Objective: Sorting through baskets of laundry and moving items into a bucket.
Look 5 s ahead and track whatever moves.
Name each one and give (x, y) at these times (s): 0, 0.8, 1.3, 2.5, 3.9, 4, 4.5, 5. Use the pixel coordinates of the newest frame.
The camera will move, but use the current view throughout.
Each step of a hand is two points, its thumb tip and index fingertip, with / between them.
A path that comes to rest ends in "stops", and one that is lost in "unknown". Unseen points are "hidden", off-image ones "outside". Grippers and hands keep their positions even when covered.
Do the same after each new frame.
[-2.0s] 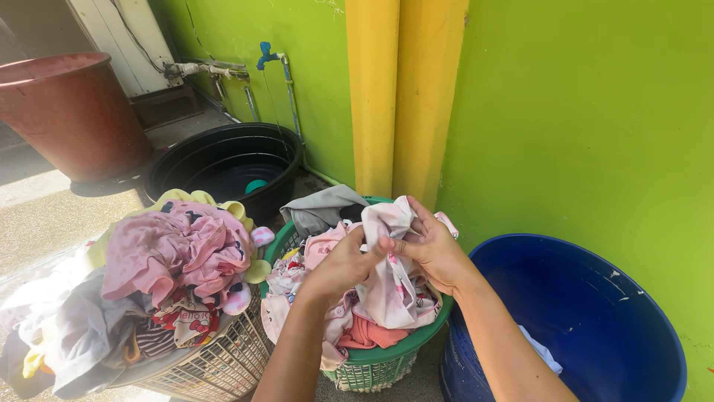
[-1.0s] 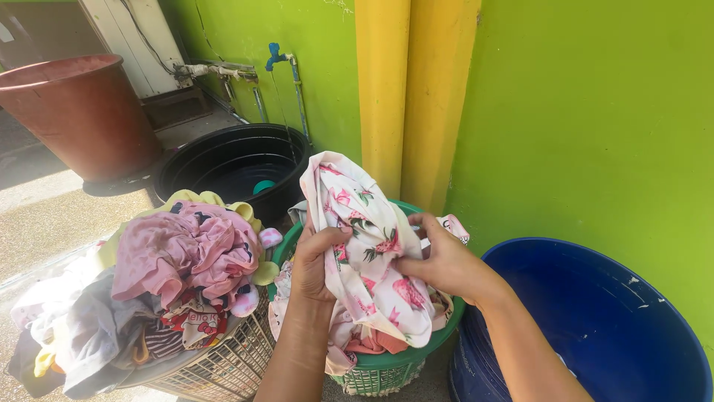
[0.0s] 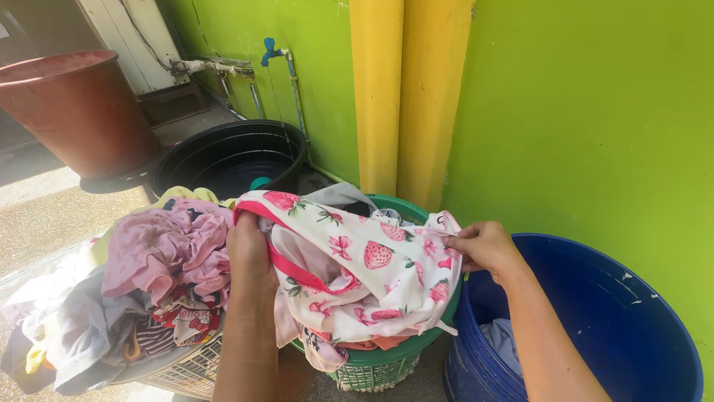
white strawberry-print garment: (357, 262) (391, 250) (578, 258) hidden (536, 366) stops
cream cartoon-print pants: hidden hidden (398, 223) (385, 222) (372, 162) (374, 171) (537, 213) (640, 250)
bundle of pink, coral and polka-dot clothes: (329, 341) (329, 341) (329, 341) (344, 277) (354, 302) (354, 302) (354, 302) (353, 282)
left hand: (260, 200)/(278, 197) (403, 239)/(393, 181) (421, 261)/(425, 250) (398, 294)/(381, 291) (296, 110)/(308, 115) (363, 129)/(364, 104) (480, 224)/(466, 192) (400, 298)/(388, 258)
right hand: (447, 242)/(456, 243) (390, 228)/(401, 187) (568, 202)/(571, 179) (399, 214)/(391, 204) (513, 134)/(532, 117) (506, 131)/(527, 109) (591, 148)/(592, 127) (710, 189)/(712, 176)

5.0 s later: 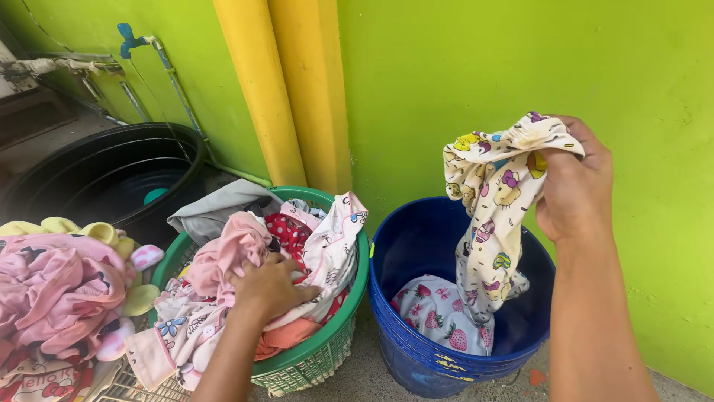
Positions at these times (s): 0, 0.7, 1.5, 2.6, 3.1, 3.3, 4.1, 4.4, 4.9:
white strawberry-print garment: (442, 316) (442, 316) (442, 316) (425, 322) (505, 330) (502, 308) (502, 261) (546, 205) (461, 263)
cream cartoon-print pants: (496, 195) (453, 186) (238, 245) stops
blue plastic bucket: (460, 299) (460, 299) (460, 299) (467, 319) (468, 331) (471, 329) (451, 310) stops
pale blue garment: hidden hidden hidden (449, 344) (461, 302) (460, 291) (460, 315) (428, 270) (420, 283)
small white garment: hidden hidden hidden hidden hidden hidden (412, 357) (406, 330) (395, 271)
bundle of pink, coral and polka-dot clothes: (251, 285) (256, 282) (246, 317) stops
left hand: (318, 287)/(301, 250) (236, 248)/(217, 238) (434, 315)/(434, 274) outside outside outside (426, 317)/(430, 302) (390, 265)/(404, 267) (402, 258)/(411, 271)
right hand: (538, 133)/(537, 122) (489, 133)/(486, 117) (421, 295)/(413, 276) (420, 340)/(407, 312) (513, 303)/(497, 287) (514, 261)/(506, 261) (521, 228)/(495, 223) (579, 191)/(538, 178) (496, 259)/(480, 242)

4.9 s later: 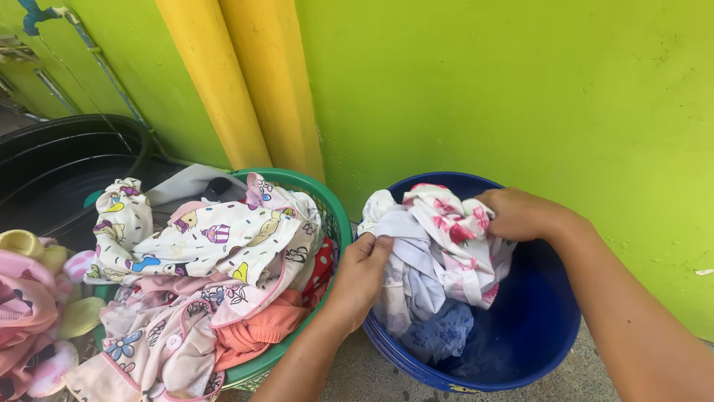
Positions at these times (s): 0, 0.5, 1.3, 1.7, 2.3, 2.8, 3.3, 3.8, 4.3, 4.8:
cream cartoon-print pants: (195, 238) (195, 238) (195, 238) (207, 252) (56, 172) (116, 238) outside outside stops
pale blue garment: (411, 262) (440, 261) (451, 321) hidden hidden hidden hidden hidden hidden hidden
small white garment: (382, 251) (383, 245) (488, 237) outside stops
bundle of pink, coral and polka-dot clothes: (206, 324) (206, 324) (206, 324) (206, 324) (206, 324) (206, 324) (206, 324) (213, 303) (218, 290) (185, 262)
left hand: (388, 236)/(398, 250) (405, 244)/(403, 230) (429, 325)/(417, 293) (250, 282)/(222, 228) (1, 213)/(25, 188) outside outside (29, 295)/outside (241, 268)/(227, 236) (80, 273)/(89, 257)
right hand: (488, 228)/(469, 212) (441, 237)/(424, 211) (511, 174)/(490, 158) (412, 238)/(404, 213) (179, 320)/(160, 267) (297, 156)/(279, 155) (271, 172)/(262, 153) (251, 307)/(229, 254) (236, 240)/(227, 210) (293, 179)/(290, 163)

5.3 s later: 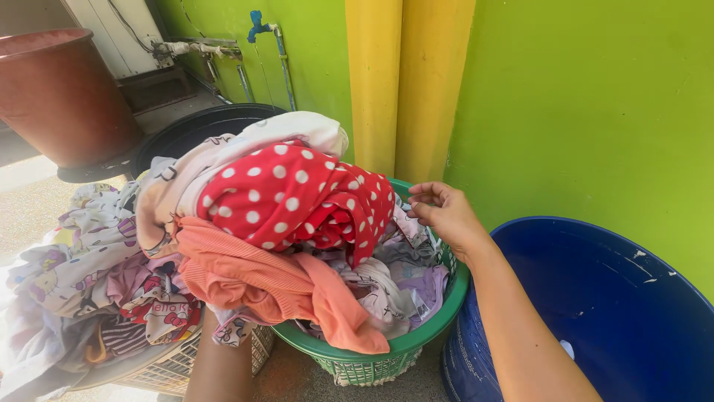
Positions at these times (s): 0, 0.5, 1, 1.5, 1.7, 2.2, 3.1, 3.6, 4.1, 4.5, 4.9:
bundle of pink, coral and polka-dot clothes: (273, 223) (279, 221) (291, 215) (318, 231) (344, 244) (353, 279) (371, 330) stops
white ribbed ruffled top: hidden (392, 313) (411, 289) (414, 300) (445, 205) (427, 206) (310, 191) (298, 211) (342, 168) (416, 207) (419, 219)
left hand: (239, 220)/(254, 209) (239, 276)/(249, 260) (248, 216)/(252, 202) (243, 204)/(242, 191) (278, 212)/(251, 178) (321, 264)/(331, 229) (217, 164)/(219, 150) (212, 157)/(194, 104) (269, 149)/(189, 91) (309, 170)/(335, 174) (274, 182)/(330, 171)
right hand: (414, 206)/(412, 193) (385, 301)/(377, 278) (416, 282)/(410, 247) (397, 258)/(399, 246) (453, 197)/(440, 180) (457, 168)/(448, 145) (400, 231)/(456, 188) (395, 263)/(394, 201) (451, 155)/(432, 147) (496, 159)/(475, 153) (509, 144)/(460, 168)

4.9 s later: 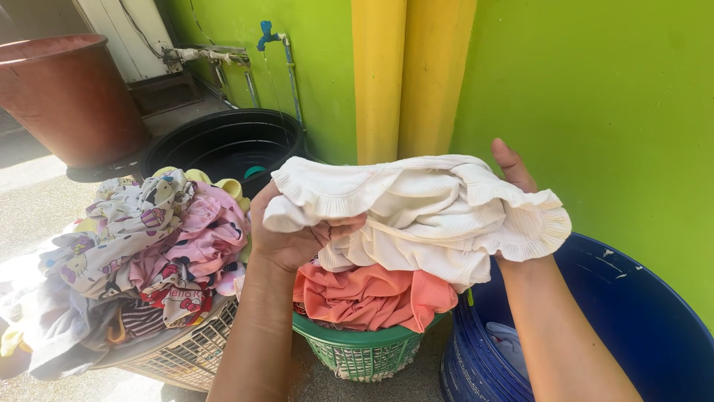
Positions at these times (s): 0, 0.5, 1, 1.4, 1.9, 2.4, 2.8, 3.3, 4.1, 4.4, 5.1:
white ribbed ruffled top: (418, 212) (433, 231) (433, 237) (426, 240) (427, 235) (435, 236) (429, 233) (400, 231) (386, 198) (383, 192) (384, 157)
left hand: (285, 174)/(337, 166) (335, 209)/(339, 195) (332, 180)/(344, 182) (297, 171)/(350, 184) (341, 191)/(358, 202) (364, 246)/(363, 212) (357, 206)/(365, 211) (310, 171)/(353, 170) (303, 142)/(376, 126) (302, 164)/(320, 155) (372, 185)/(351, 170)
right hand: (503, 145)/(457, 165) (485, 175)/(469, 168) (501, 185)/(491, 169) (495, 186)/(488, 172) (499, 186)/(489, 170) (499, 180)/(490, 167) (511, 158)/(463, 186) (464, 159)/(434, 184) (385, 213)/(369, 205) (483, 146)/(441, 146) (492, 144)/(480, 111)

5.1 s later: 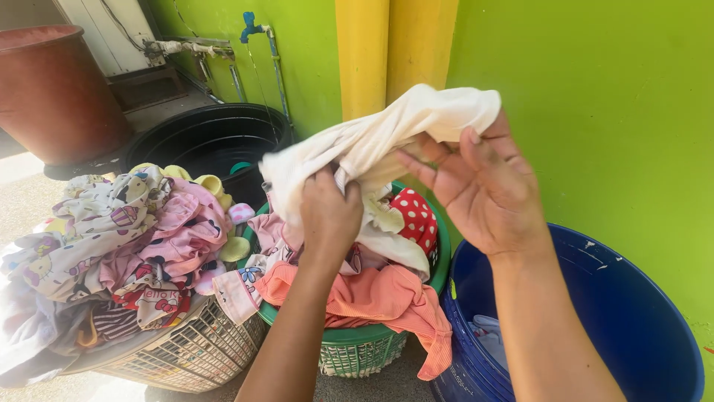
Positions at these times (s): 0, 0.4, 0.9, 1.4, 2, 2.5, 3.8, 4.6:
white ribbed ruffled top: (368, 151) (404, 163) (376, 224) (390, 230) (396, 191) (441, 196) (399, 225) (437, 203)
left hand: (358, 180)/(337, 165) (304, 175)/(305, 172) (374, 202)/(367, 164) (319, 179)/(320, 190) (415, 203)/(407, 199) (411, 221)/(414, 169) (405, 211)/(407, 199) (425, 158)/(441, 149)
right hand: (473, 134)/(461, 101) (558, 98)/(549, 78) (378, 233)/(388, 215) (455, 191)/(454, 184) (392, 189)/(380, 197) (436, 150)/(412, 147) (391, 180)/(374, 180) (452, 172)/(445, 162)

